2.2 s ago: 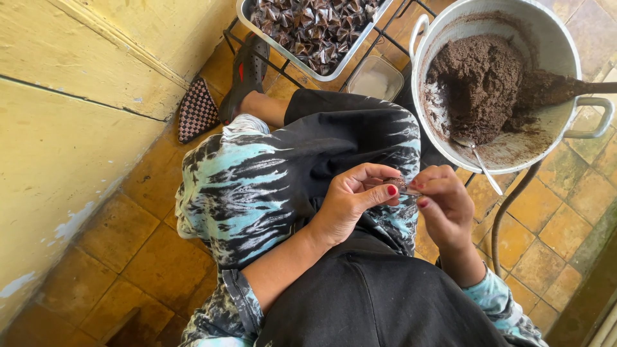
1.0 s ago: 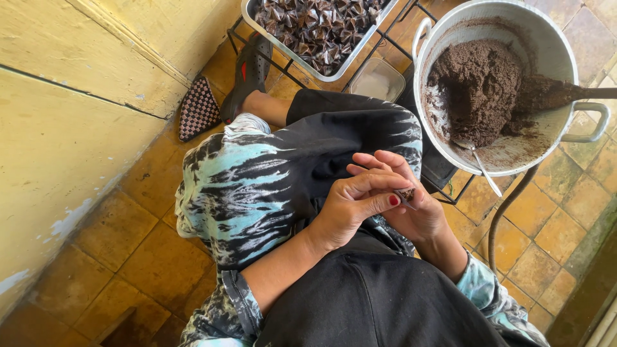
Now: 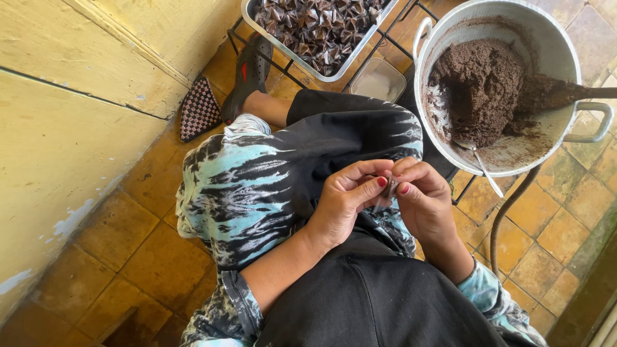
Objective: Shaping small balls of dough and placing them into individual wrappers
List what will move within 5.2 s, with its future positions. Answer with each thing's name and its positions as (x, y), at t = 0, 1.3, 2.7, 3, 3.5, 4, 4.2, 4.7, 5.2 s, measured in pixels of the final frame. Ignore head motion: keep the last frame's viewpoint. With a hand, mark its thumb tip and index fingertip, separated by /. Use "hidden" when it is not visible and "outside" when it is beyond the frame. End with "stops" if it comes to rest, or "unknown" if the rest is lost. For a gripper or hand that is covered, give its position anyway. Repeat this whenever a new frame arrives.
left hand: (384, 179)/(389, 167) (384, 176)/(388, 169) (388, 182)/(390, 173) (390, 186)/(391, 176) (389, 185)/(389, 178) (386, 184)/(387, 177) (386, 181)/(380, 158) (371, 175)/(389, 169) (391, 187)/(391, 175)
right hand: (398, 186)/(397, 180) (400, 191)/(403, 174) (399, 194)/(402, 179) (402, 192)/(403, 180) (402, 191)/(404, 183) (429, 184)/(407, 174) (403, 186)/(393, 182) (410, 181)/(405, 179) (403, 186)/(403, 180)

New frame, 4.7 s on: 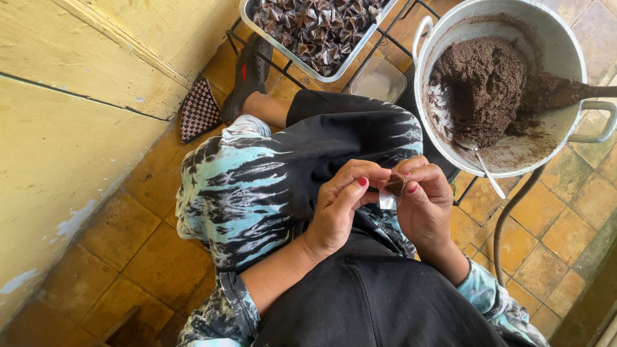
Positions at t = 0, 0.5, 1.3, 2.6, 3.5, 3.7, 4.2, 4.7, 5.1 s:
dough piece in clear wrapper: (393, 187) (395, 186) (393, 188) (340, 53) hidden hidden hidden hidden hidden
metal spoon: (481, 162) (481, 162) (481, 162) (481, 162) (487, 150) (482, 140) (468, 82) (460, 91) (459, 96)
left hand: (368, 178)/(386, 172) (389, 191)/(389, 178) (388, 190)/(388, 182) (351, 170)/(355, 161) (381, 209)/(379, 180) (378, 208)/(377, 182) (384, 202)/(378, 204) (384, 198)/(395, 176) (381, 198)/(395, 174)
right hand: (408, 184)/(403, 182) (401, 189)/(402, 182) (396, 191)/(397, 183) (349, 61)/(352, 53) (495, 182)/(493, 172) (483, 155)/(484, 147) (466, 97)/(464, 88) (463, 108)/(461, 100) (464, 114)/(461, 106)

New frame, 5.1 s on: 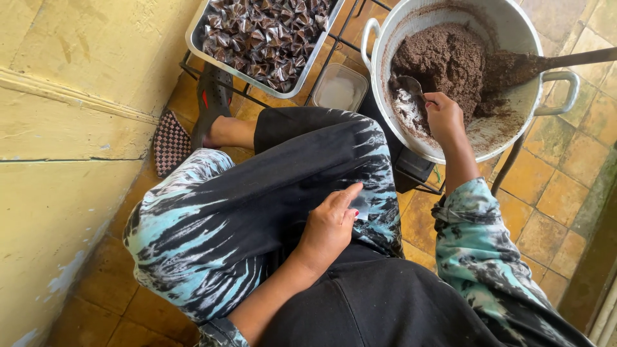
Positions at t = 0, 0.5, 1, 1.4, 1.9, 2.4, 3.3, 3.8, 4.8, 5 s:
metal spoon: (416, 92) (406, 95) (420, 113) (412, 113) (407, 138) (429, 115) (451, 102) (481, 106) (421, 101) (418, 103)
clear plastic wrapper: (360, 205) (359, 206) (358, 196) (358, 192) (345, 169) (344, 169) (355, 176) (355, 178) (355, 184) (353, 185)
left hand: (353, 209)/(361, 184) (356, 209)/(364, 181) (354, 202)/(366, 193) (350, 197)/(366, 188) (340, 183)/(345, 162) (340, 185)/(343, 160) (348, 190)/(355, 168) (347, 193)/(357, 172) (349, 196)/(357, 178) (347, 197)/(355, 178)
right hand: (428, 106)/(424, 98) (419, 112)/(415, 101) (433, 120)/(427, 113) (427, 128)/(419, 122) (432, 156)/(420, 142) (447, 140)/(442, 124) (466, 126)/(459, 113) (493, 126)/(489, 111) (437, 111)/(433, 103) (431, 109)/(434, 103)

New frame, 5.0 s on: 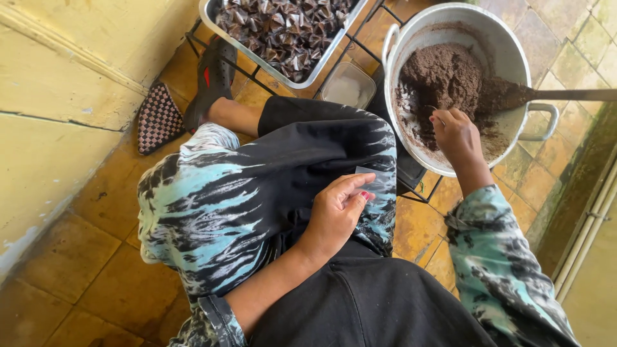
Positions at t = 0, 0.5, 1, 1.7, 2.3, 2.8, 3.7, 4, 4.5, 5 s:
metal spoon: (431, 112) (436, 123) (438, 134) (436, 144) (432, 146) (457, 147) (395, 170) (398, 180) (403, 175) (403, 170)
clear plastic wrapper: (371, 182) (373, 182) (373, 183) (374, 184) (373, 181) (371, 178) (362, 165) stops
left hand: (363, 194)/(374, 176) (366, 194)/(376, 177) (367, 195)/(378, 178) (366, 195)/(377, 178) (362, 191)/(376, 177) (363, 188)/(373, 171) (368, 176)/(359, 139) (364, 175)/(357, 140) (361, 172)/(351, 138) (359, 171)/(352, 137)
right hand: (434, 121)/(437, 116) (443, 130)/(441, 128) (446, 142)/(442, 139) (458, 147)/(450, 146) (438, 154)/(435, 150) (482, 154)/(473, 151) (416, 225)/(415, 206) (409, 231)/(409, 212) (426, 225)/(426, 212) (442, 217)/(432, 199)

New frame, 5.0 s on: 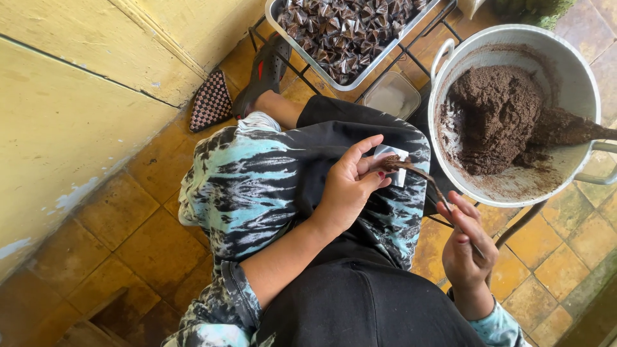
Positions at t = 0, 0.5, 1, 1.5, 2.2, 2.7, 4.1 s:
metal spoon: (430, 180) (498, 153) (467, 164) stops
clear plastic wrapper: (389, 165) (395, 169) (391, 175) (392, 190) (399, 193) (401, 187) (407, 212)
left hand: (384, 173)/(383, 139) (382, 176)/(387, 142) (375, 167)/(385, 155) (378, 176)/(384, 174) (403, 205)/(406, 183) (402, 196)/(405, 179) (408, 222)/(412, 202)
right hand: (463, 235)/(456, 216) (501, 182)/(502, 171) (398, 191)/(399, 175) (408, 193)/(405, 175) (419, 200)/(418, 171) (411, 199)/(418, 194) (426, 224)/(430, 221)

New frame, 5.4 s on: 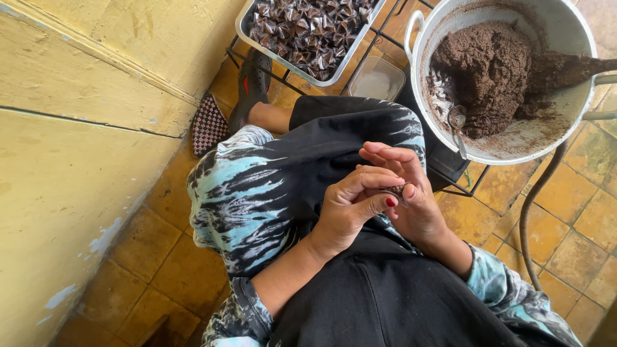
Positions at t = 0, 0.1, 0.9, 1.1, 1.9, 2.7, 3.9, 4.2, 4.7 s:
clear plastic wrapper: (392, 193) (391, 191) (391, 186) (391, 188) (387, 176) stops
left hand: (395, 200)/(397, 181) (397, 197)/(395, 178) (383, 180)/(387, 169) (383, 177)/(386, 173) (377, 171)/(380, 162) (375, 175)/(380, 166) (374, 173)/(370, 152) (365, 173)/(372, 169) (378, 181)/(377, 168)
right hand: (412, 190)/(384, 152) (407, 186)/(389, 150) (398, 181)/(393, 178) (398, 184)/(395, 181) (394, 185)/(395, 168) (390, 184)/(393, 170) (397, 172)/(382, 169) (401, 164)/(391, 166) (390, 180)/(389, 170)

